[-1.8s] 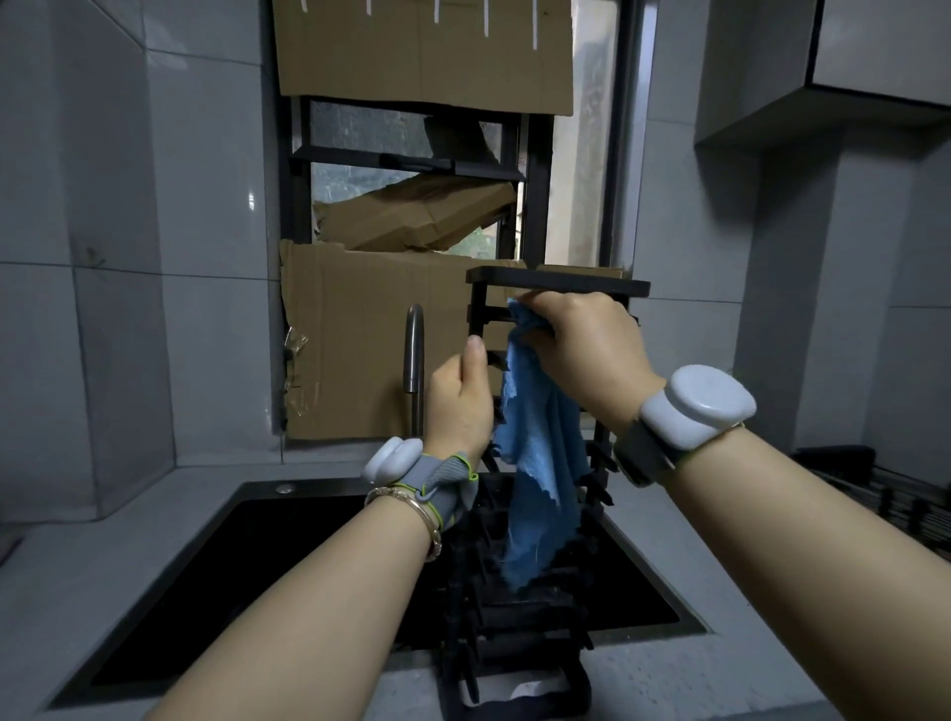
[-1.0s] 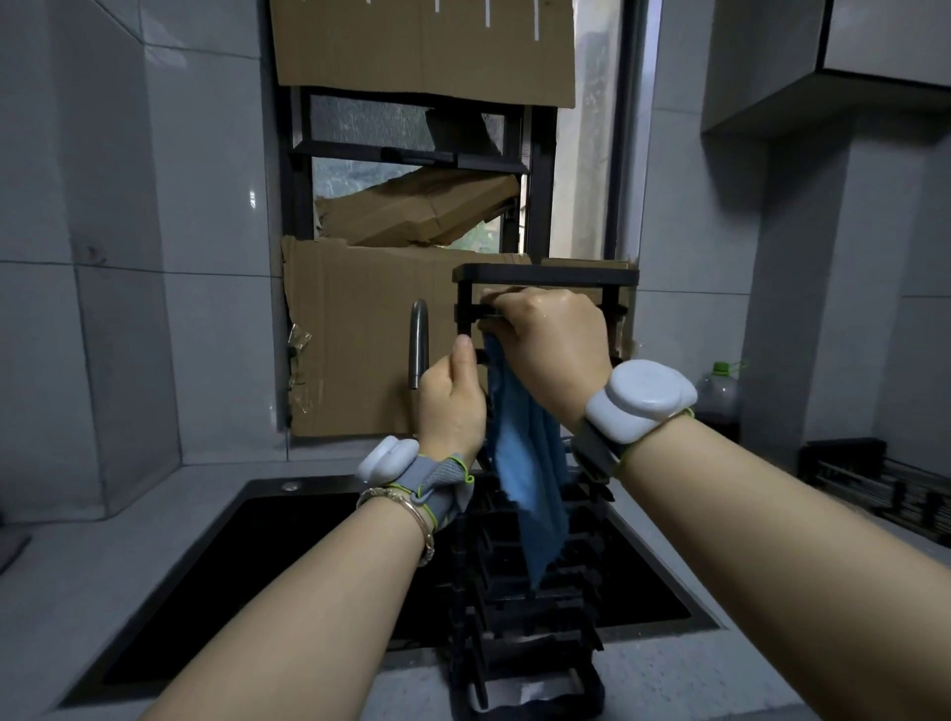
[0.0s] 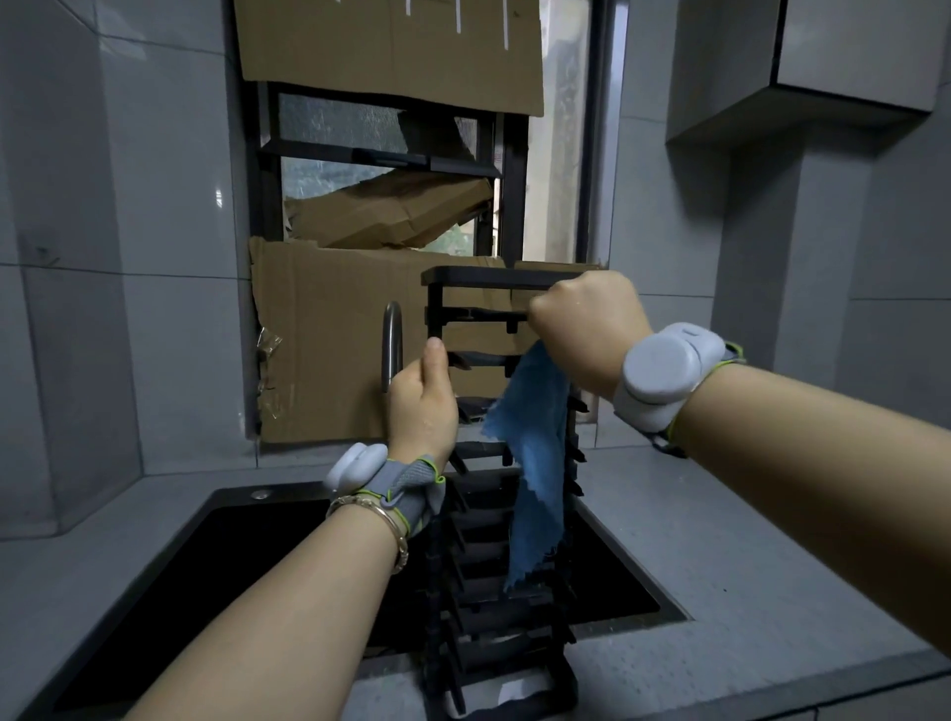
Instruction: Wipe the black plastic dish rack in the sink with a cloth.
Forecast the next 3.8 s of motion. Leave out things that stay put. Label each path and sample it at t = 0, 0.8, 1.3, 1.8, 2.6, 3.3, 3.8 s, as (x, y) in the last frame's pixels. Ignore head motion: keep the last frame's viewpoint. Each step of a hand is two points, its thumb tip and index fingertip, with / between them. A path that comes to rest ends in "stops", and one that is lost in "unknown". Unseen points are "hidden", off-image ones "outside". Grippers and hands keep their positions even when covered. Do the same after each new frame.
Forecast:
blue cloth: (535, 446) (533, 457) (497, 300) (506, 450) (501, 448) (525, 441) (477, 460)
right hand: (567, 311)/(550, 327) (554, 337)/(556, 324) (496, 384)/(485, 328) (515, 364)/(500, 313) (524, 360)/(522, 349) (566, 393)/(546, 365) (471, 371)/(443, 332)

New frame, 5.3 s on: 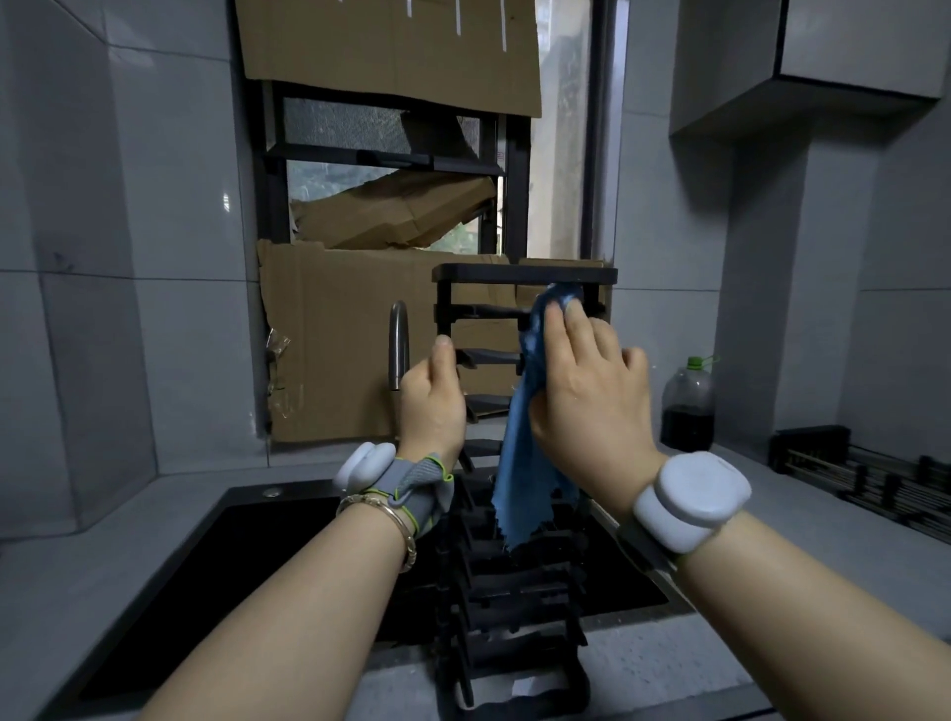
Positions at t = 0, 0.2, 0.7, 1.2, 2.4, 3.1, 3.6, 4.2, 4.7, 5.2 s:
blue cloth: (523, 439) (520, 437) (502, 500) (521, 453) (517, 499) (513, 461) (505, 421) (499, 491) (489, 523) (531, 525)
left hand: (437, 331)/(455, 384) (436, 333)/(455, 386) (434, 333)/(448, 385) (430, 331)/(448, 383) (434, 333)/(453, 382) (434, 331)/(443, 383) (434, 332)/(446, 383) (433, 333)/(450, 384) (431, 357)/(459, 389) (435, 359)/(464, 410)
right hand: (544, 400)/(560, 313) (537, 389)/(561, 301) (504, 416)/(500, 366) (545, 395)/(542, 337) (495, 398)/(479, 332) (538, 490)/(541, 413) (501, 425)/(503, 360) (505, 437)/(502, 394) (473, 435)/(438, 365) (515, 441)/(495, 369)

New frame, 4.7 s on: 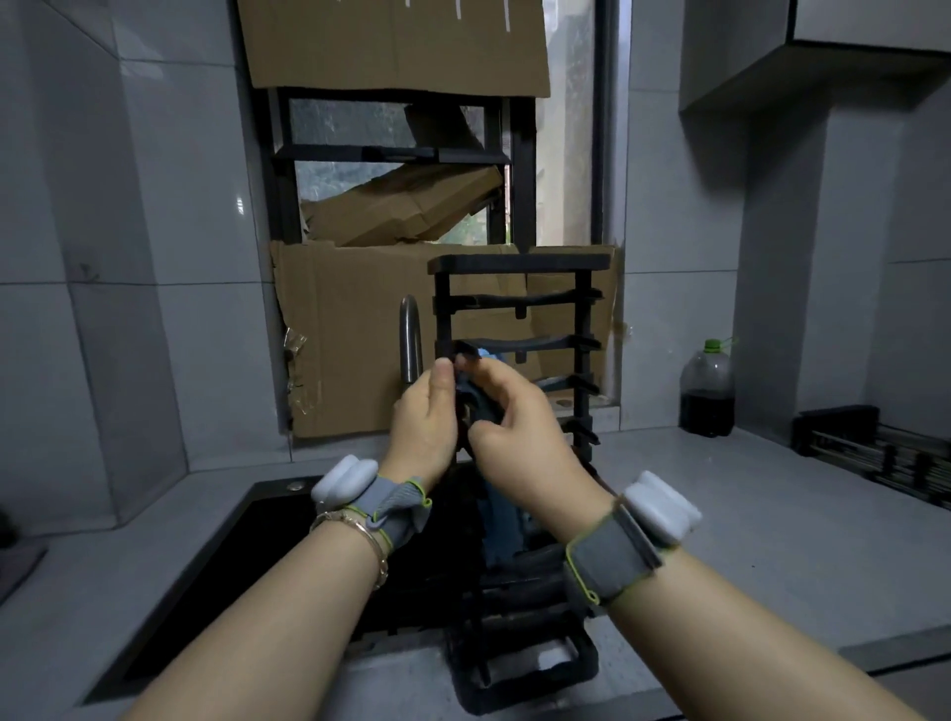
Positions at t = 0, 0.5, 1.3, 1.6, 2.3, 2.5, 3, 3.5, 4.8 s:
black plastic dish rack: (520, 485) (523, 489) (529, 492) (533, 492) stops
blue cloth: (496, 508) (539, 510) (549, 481) (556, 479) (563, 462) (567, 462) (565, 459) (559, 383) (566, 471)
left hand: (436, 348)/(464, 379) (439, 351)/(469, 400) (447, 369)/(468, 416) (451, 366)/(473, 412) (451, 371)/(466, 420) (455, 371)/(472, 421) (455, 372)/(473, 420) (446, 370)/(473, 413) (448, 373)/(461, 427)
right hand: (478, 423)/(441, 356) (521, 428)/(499, 358) (577, 417)/(556, 381) (573, 391)/(557, 389) (599, 386)/(586, 384) (586, 399)/(584, 386) (609, 382)/(590, 374) (516, 450)/(515, 395) (607, 440)/(582, 427)

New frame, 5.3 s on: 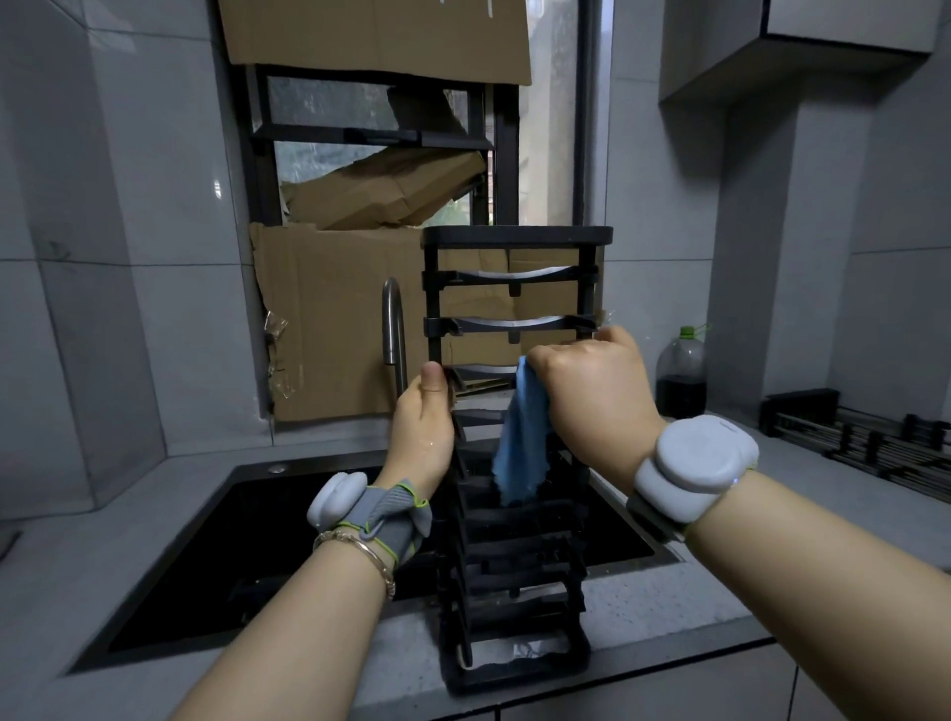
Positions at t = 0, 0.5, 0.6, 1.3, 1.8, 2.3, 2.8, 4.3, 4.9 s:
black plastic dish rack: (514, 467) (508, 463) (505, 464) (506, 457) (506, 458) (502, 457) stops
blue cloth: (522, 434) (461, 433) (472, 434) (478, 387) (500, 397) (495, 475) (473, 457) (522, 477) (476, 480)
left hand: (432, 352)/(462, 388) (430, 386)/(457, 404) (434, 386)/(461, 398) (433, 387)/(454, 409) (431, 390)/(447, 421) (431, 391)/(439, 429) (433, 390)/(439, 429) (435, 394)/(448, 428) (433, 414)/(460, 421)
right hand: (570, 404)/(552, 396) (473, 402)/(458, 374) (489, 420)/(469, 382) (466, 442)/(448, 407) (504, 478)/(498, 456) (489, 425)/(483, 438) (490, 420)/(474, 400) (537, 423)/(507, 385) (490, 441)/(476, 411)

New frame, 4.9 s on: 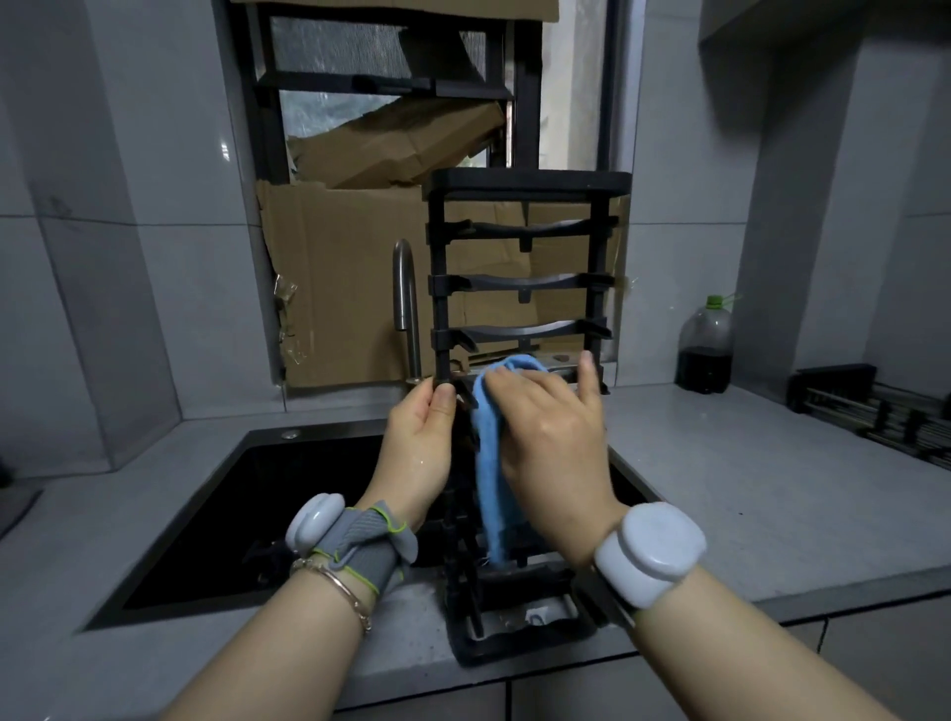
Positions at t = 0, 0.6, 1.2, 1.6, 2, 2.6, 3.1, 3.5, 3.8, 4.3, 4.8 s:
blue cloth: (492, 453) (545, 456) (465, 465) (461, 486) (476, 479) (461, 437) (486, 444) (468, 426) (491, 450) (502, 410) (518, 431)
left hand: (446, 383)/(475, 390) (445, 381)/(480, 387) (445, 388)/(479, 384) (438, 386)/(471, 384) (439, 386)/(461, 417) (438, 382)/(471, 403) (445, 382)/(480, 396) (448, 387)/(477, 401) (449, 386)/(475, 409) (451, 385)/(474, 414) (457, 385)/(487, 409)
right hand: (508, 412)/(492, 379) (581, 390)/(553, 374) (473, 393)/(438, 378) (457, 421)/(446, 408) (503, 418)/(490, 407) (471, 448)/(455, 412) (475, 471)/(472, 420) (477, 451)/(457, 412) (469, 464)/(470, 397) (477, 428)/(455, 408) (522, 468)/(525, 390)

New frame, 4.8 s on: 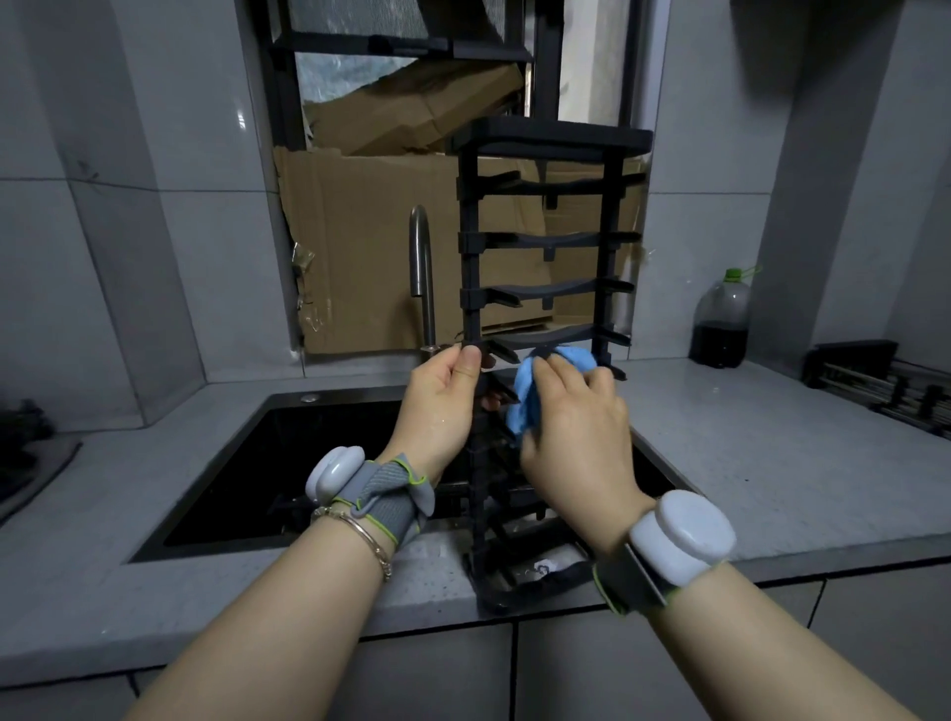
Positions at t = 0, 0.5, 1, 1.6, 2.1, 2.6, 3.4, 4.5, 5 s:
black plastic dish rack: (541, 376) (541, 377) (516, 374) (510, 370) (513, 373) (526, 372) stops
blue cloth: (529, 387) (515, 402) (529, 405) (495, 404) (522, 419) (529, 425) (549, 432) (530, 456) (548, 451)
left hand: (471, 341)/(500, 364) (473, 342)/(499, 362) (446, 327)/(465, 358) (439, 321)/(458, 353) (448, 345)/(461, 338) (468, 350)/(480, 342) (473, 353)/(485, 342) stops
right hand: (532, 421)/(537, 348) (520, 410)/(473, 347) (546, 436)/(540, 353) (517, 395)/(510, 363) (548, 451)/(556, 408) (548, 402)/(561, 347) (574, 410)/(564, 330) (543, 430)/(551, 377) (572, 416)/(566, 390)

